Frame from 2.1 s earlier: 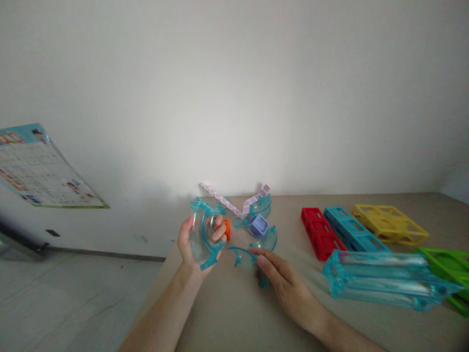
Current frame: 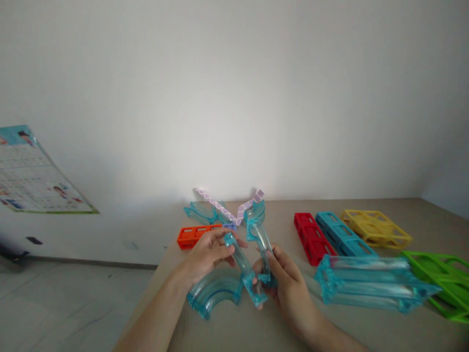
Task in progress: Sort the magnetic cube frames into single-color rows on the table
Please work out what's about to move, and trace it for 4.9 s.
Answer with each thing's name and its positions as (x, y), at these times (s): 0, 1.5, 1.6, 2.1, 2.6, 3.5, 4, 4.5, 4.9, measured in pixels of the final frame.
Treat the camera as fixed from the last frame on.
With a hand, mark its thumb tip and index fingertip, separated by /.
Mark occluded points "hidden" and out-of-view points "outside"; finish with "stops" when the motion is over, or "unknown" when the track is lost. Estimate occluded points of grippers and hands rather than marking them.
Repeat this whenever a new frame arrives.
clear blue curved tube: (213, 290) (213, 290) (213, 290) (213, 290) (213, 290) (213, 290) (213, 290) (213, 290) (215, 302)
clear blue curved tube: (252, 262) (249, 244) (249, 250) (245, 280) (249, 288) (241, 255) (238, 257) (250, 247) (259, 267)
left hand: (236, 247)/(238, 237) (242, 261)/(237, 248) (246, 270)/(242, 250) (232, 239)/(243, 249) (243, 252)/(252, 254) (232, 230)/(236, 241) (221, 224)/(227, 226) (214, 220)/(219, 220) (231, 297)/(235, 281)
right hand: (263, 250)/(258, 256) (261, 256)/(258, 250) (259, 260)/(256, 249) (274, 271)/(251, 268) (272, 287)/(243, 281) (254, 270)/(247, 254) (251, 288)/(251, 247) (256, 274)/(261, 250) (265, 287)/(261, 254)

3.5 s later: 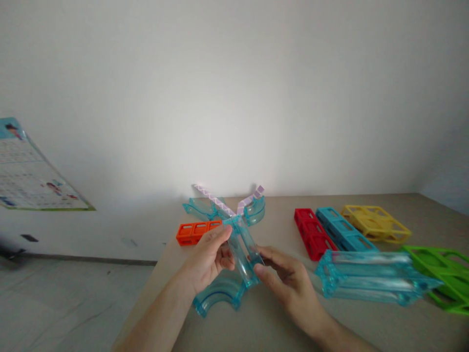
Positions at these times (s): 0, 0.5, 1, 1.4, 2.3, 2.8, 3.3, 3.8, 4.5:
clear blue curved tube: (243, 251) (239, 253) (251, 243) (260, 263) (250, 291) stops
clear blue curved tube: (254, 211) (254, 211) (254, 211) (254, 211) (256, 208) (213, 221) (235, 228) (257, 210) (220, 229)
left hand: (233, 226)/(236, 238) (221, 221)/(227, 222) (214, 216)/(219, 216) (232, 293)/(235, 277) (229, 252)/(227, 256) (212, 213)/(225, 225) (213, 224)/(217, 220) (202, 211)/(215, 209) (217, 224)/(223, 223)
right hand: (256, 267)/(248, 250) (253, 285)/(252, 243) (257, 270)/(262, 246) (266, 283)/(261, 250) (245, 221)/(243, 217) (234, 233)/(225, 236) (230, 218)/(229, 213) (253, 192)/(250, 195) (221, 229)/(229, 222)

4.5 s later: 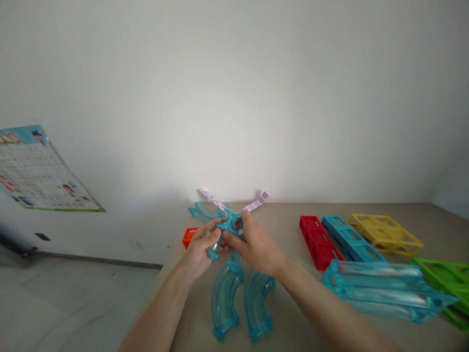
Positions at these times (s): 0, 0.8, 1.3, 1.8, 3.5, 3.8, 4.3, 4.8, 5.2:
clear blue curved tube: (224, 296) (224, 296) (224, 296) (222, 312) stops
clear blue curved tube: (226, 235) (227, 242) (256, 219) (284, 275) (275, 287) stops
clear blue curved tube: (204, 212) (204, 212) (204, 212) (204, 212) (210, 219) (200, 233) (197, 233) (191, 239) (213, 232)
left hand: (224, 229)/(229, 228) (224, 230)/(230, 232) (246, 263)/(250, 246) (248, 278)/(253, 275) (206, 217)/(217, 209) (199, 215)/(217, 212) (198, 217)/(197, 213) (192, 214)/(211, 214) (203, 216)/(216, 213)
right hand: (227, 234)/(235, 228) (224, 229)/(236, 229) (252, 217)/(254, 207) (278, 244)/(262, 232) (222, 234)/(219, 236) (245, 204)/(241, 195) (244, 192)/(241, 188) (259, 177)/(253, 182) (221, 216)/(224, 207)

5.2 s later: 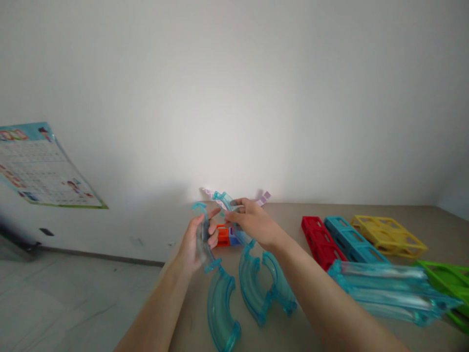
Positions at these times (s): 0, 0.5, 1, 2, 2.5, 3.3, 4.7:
clear blue curved tube: (252, 286) (252, 286) (252, 286) (252, 286) (252, 286) (252, 286) (293, 259)
clear blue curved tube: (282, 285) (282, 285) (282, 285) (282, 285) (282, 285) (297, 246) (300, 228)
clear blue curved tube: (215, 230) (219, 244) (220, 243) (200, 227) (198, 227) (199, 227) (203, 229)
bundle of clear blue straight tubes: (392, 291) (392, 291) (392, 291) (392, 291) (438, 304) (438, 308) (438, 308)
left hand: (206, 214)/(219, 212) (213, 217)/(216, 235) (216, 216)/(221, 224) (201, 217)/(210, 208) (200, 218)/(211, 206) (201, 219)/(212, 208) (205, 220)/(215, 208)
right hand: (225, 214)/(227, 206) (217, 223)/(220, 223) (218, 221)/(220, 222) (233, 253)/(226, 244) (346, 292)/(338, 273) (281, 263)/(275, 260) (295, 284)/(271, 253)

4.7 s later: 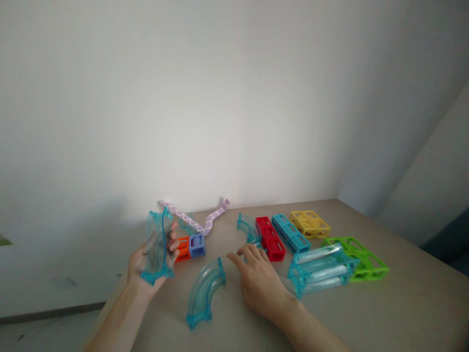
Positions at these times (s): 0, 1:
clear blue curved tube: (245, 257) (261, 265)
clear blue curved tube: (158, 245) (168, 249)
left hand: (160, 235)/(172, 222) (172, 242)/(181, 224)
right hand: (247, 280)/(228, 256) (284, 281)/(270, 242)

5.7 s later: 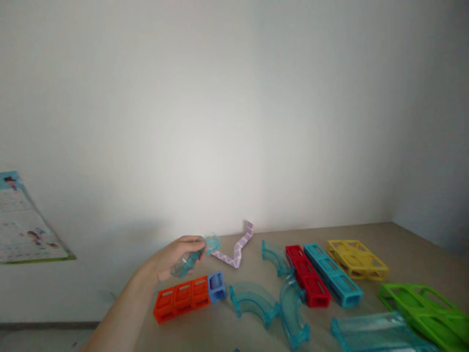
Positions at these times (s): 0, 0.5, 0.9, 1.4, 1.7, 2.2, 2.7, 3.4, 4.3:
small clear blue connector pieces: (196, 254) (237, 254) (239, 252) (258, 257) (257, 254) (248, 251) (250, 243) (244, 247) (260, 254)
left hand: (206, 244)/(205, 254) (232, 236)/(249, 233) unknown

